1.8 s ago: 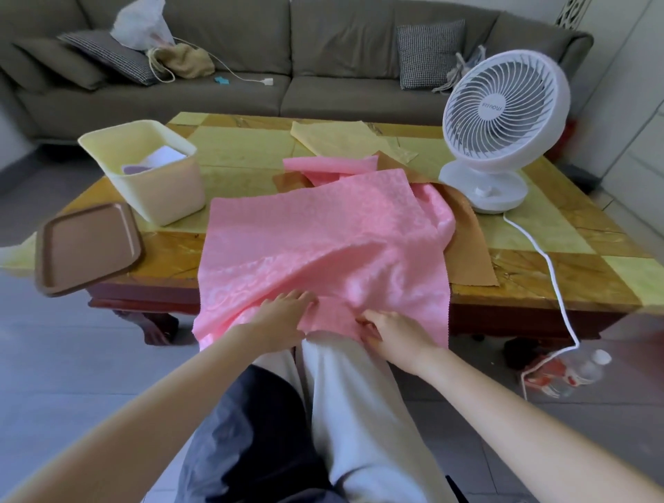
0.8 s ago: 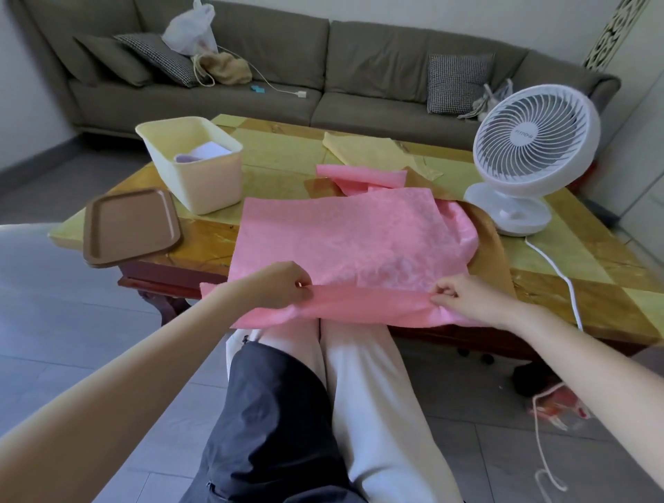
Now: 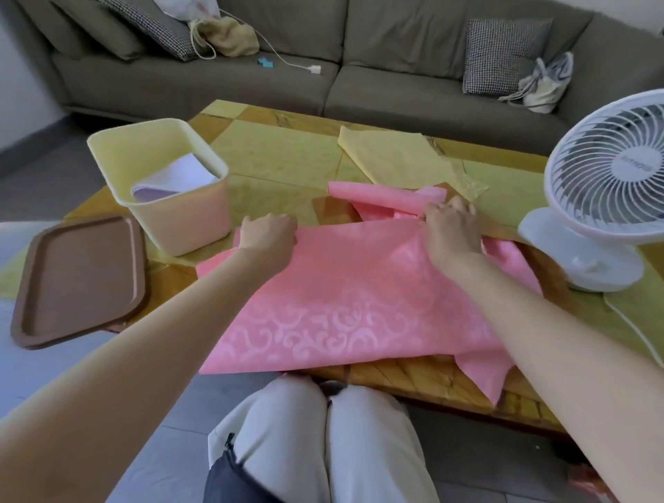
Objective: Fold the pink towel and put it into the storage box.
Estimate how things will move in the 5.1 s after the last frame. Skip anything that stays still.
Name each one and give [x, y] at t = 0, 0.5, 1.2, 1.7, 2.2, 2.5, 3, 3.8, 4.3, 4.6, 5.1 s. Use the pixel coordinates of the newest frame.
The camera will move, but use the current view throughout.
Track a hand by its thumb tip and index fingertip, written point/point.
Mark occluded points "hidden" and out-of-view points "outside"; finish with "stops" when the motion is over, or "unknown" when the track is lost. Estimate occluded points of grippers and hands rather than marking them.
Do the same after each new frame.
pink patterned towel: [353, 296] [355, 299] [351, 292] [351, 312] [376, 316] [378, 320] [403, 325] [399, 341] [400, 340] [396, 342] [391, 346]
left hand: [286, 229]/[289, 234] [300, 230]/[301, 232] [296, 223]/[298, 219] [299, 238]/[306, 235] [397, 253]/[401, 228] [415, 259]/[403, 240] [435, 248]/[435, 253] [468, 273]/[462, 272] [471, 273]/[461, 277] [460, 272]/[457, 271] [444, 269]/[437, 269]
right hand: [432, 218]/[430, 216] [408, 230]/[406, 226] [405, 219]/[407, 215] [402, 246]/[406, 244] [455, 241]/[457, 215] [499, 281]/[520, 286] [559, 302]/[567, 295] [503, 313]/[501, 306] [522, 307]/[544, 289] [537, 305]/[541, 304] [529, 306]/[535, 297]

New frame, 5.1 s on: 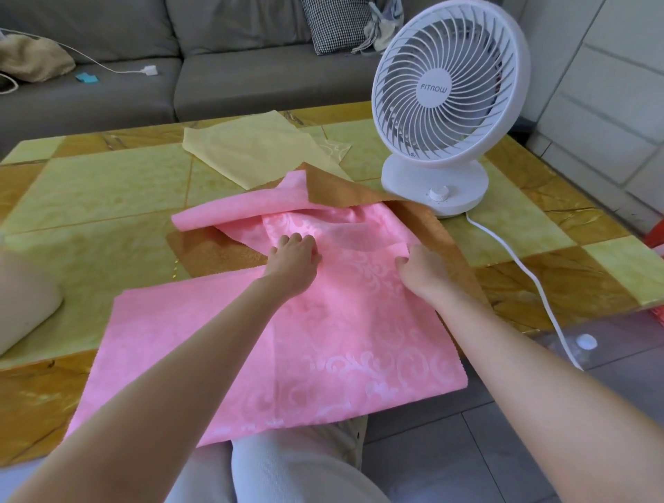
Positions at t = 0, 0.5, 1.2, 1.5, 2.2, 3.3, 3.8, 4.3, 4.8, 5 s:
pink patterned towel: [290, 347] [288, 346] [268, 346] [249, 350] [244, 358] [250, 352] [268, 351] [269, 350] [276, 365] [276, 345]
left hand: [314, 250]/[310, 251] [301, 248]/[303, 250] [211, 322]/[209, 304] [154, 325]/[155, 309] [174, 289]/[169, 287] [210, 332]/[223, 320] [211, 411]/[224, 391] [194, 414]/[211, 405] [195, 366]/[193, 375] [195, 325]/[197, 338]
right hand: [402, 254]/[408, 241] [403, 253]/[402, 243] [316, 326]/[312, 313] [287, 301]/[277, 287] [229, 278]/[233, 272] [261, 344]/[257, 333] [326, 420]/[292, 388] [355, 375]/[346, 365] [333, 321]/[346, 317] [331, 285]/[336, 281]

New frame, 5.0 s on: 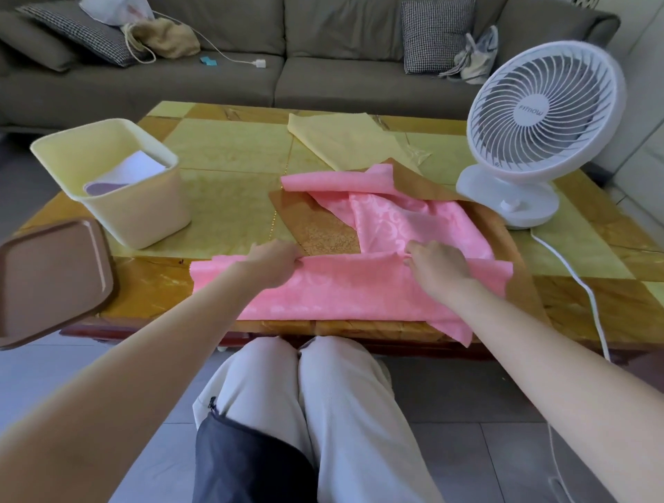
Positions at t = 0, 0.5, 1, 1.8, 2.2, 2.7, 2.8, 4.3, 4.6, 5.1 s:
pink patterned towel: [353, 288] [347, 290] [347, 287] [369, 286] [357, 287] [349, 287] [348, 288] [315, 272] [336, 278] [334, 277]
left hand: [296, 256]/[293, 267] [305, 259]/[305, 259] [301, 247]/[302, 251] [268, 254]/[282, 254] [236, 268]/[220, 247] [231, 293]/[200, 285] [226, 293]/[210, 295] [268, 293]/[275, 258] [254, 295]/[271, 262] [272, 300]/[282, 275]
right hand: [408, 251]/[411, 251] [376, 256]/[385, 259] [385, 255]/[381, 256] [303, 290]/[307, 265] [292, 291]/[302, 263] [278, 309]/[291, 271] [277, 307]/[290, 272] [324, 265]/[321, 261] [347, 278]/[356, 270] [350, 269]/[357, 251]

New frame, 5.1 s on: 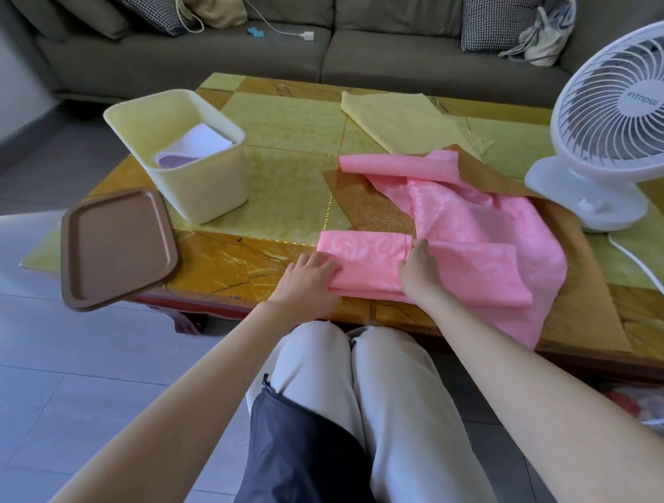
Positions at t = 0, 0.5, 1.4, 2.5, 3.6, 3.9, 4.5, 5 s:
pink patterned towel: [394, 268] [412, 270] [377, 248] [371, 263] [358, 259] [334, 199] [313, 156] [257, 108]
cream plastic storage box: [184, 158] [184, 158] [184, 158] [184, 158] [184, 158] [184, 158] [215, 166] [248, 182]
left hand: [331, 286]/[341, 261] [326, 249]/[319, 232] [387, 263]/[375, 250] [349, 269]/[349, 242] [293, 256]/[302, 247] [234, 186]/[237, 149] [238, 192]/[243, 173] [232, 191]/[221, 178]
right hand: [410, 261]/[418, 242] [377, 277]/[381, 251] [411, 247]/[408, 262] [401, 262]/[409, 269] [377, 234]/[382, 235] [342, 180]/[344, 168] [321, 137]/[331, 129] [279, 73]/[280, 58]

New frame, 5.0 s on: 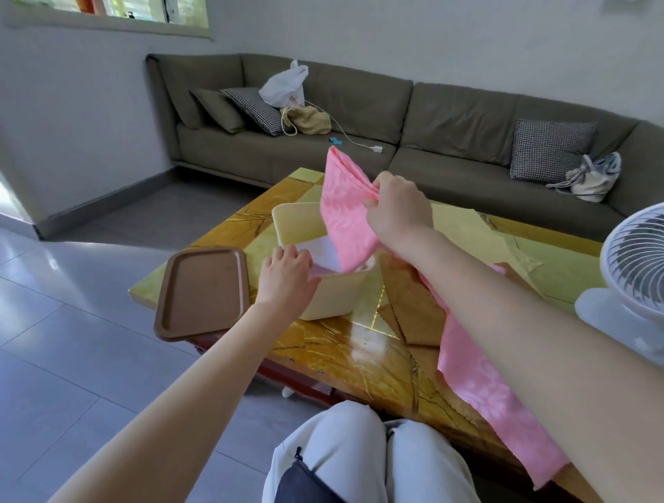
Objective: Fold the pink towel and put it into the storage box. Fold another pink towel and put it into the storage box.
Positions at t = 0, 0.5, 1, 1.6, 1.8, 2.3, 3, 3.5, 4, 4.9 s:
pink patterned towel: [347, 209] [329, 246] [322, 252] [329, 239] stops
pink patterned towel: [488, 379] [488, 379] [488, 379] [488, 379] [488, 379] [488, 379] [522, 343] [520, 327] [527, 350] [509, 423]
left hand: [315, 268]/[308, 256] [301, 279]/[291, 275] [302, 280]/[289, 275] [302, 277]/[293, 273] [307, 264]/[299, 259] [381, 341]/[386, 326] [447, 370]/[449, 349] [436, 309]/[439, 304] [468, 332]/[481, 340] [449, 358]/[434, 355]
right hand: [376, 195]/[378, 185] [358, 237]/[358, 242] [347, 247]/[340, 223] [325, 263]/[329, 278] [334, 255]/[334, 274] [463, 373]/[476, 351] [473, 373]/[473, 393] [580, 359]/[559, 355] [610, 435]/[584, 398] [639, 448]/[608, 418]

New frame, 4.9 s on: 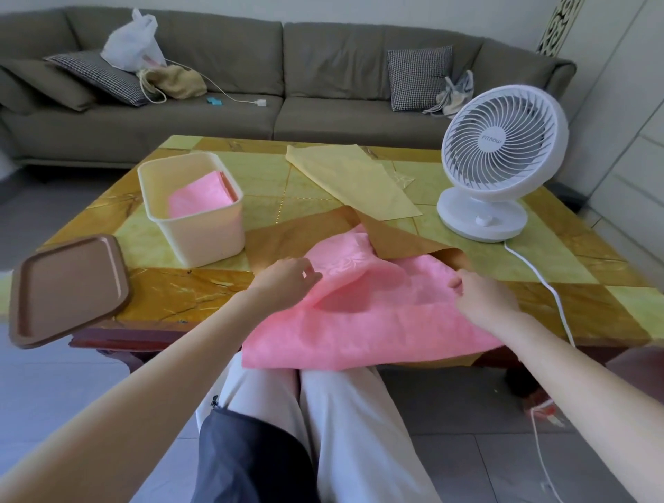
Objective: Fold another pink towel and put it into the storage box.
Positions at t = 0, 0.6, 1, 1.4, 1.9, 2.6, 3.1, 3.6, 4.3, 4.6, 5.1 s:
pink patterned towel: [373, 306] [373, 326] [378, 320] [377, 316] [358, 308] [361, 285] [363, 292] [362, 292] [344, 281] [336, 284] [348, 297]
left hand: [319, 271]/[312, 274] [306, 302]/[289, 265] [298, 289]/[293, 281] [307, 260]/[315, 258] [259, 228]/[272, 233] [325, 285]/[326, 289] [317, 330]/[311, 303] [260, 297]/[263, 294] [280, 317]/[280, 317] [258, 333]/[265, 338] [272, 293]/[271, 301]
right hand: [466, 292]/[450, 279] [392, 268]/[380, 269] [406, 224]/[415, 199] [348, 249]/[319, 240] [343, 211]/[350, 209] [344, 289]/[346, 267] [322, 333]/[339, 356] [344, 362]/[333, 339] [412, 332]/[406, 325] [457, 311]/[454, 312] [467, 270]/[466, 271]

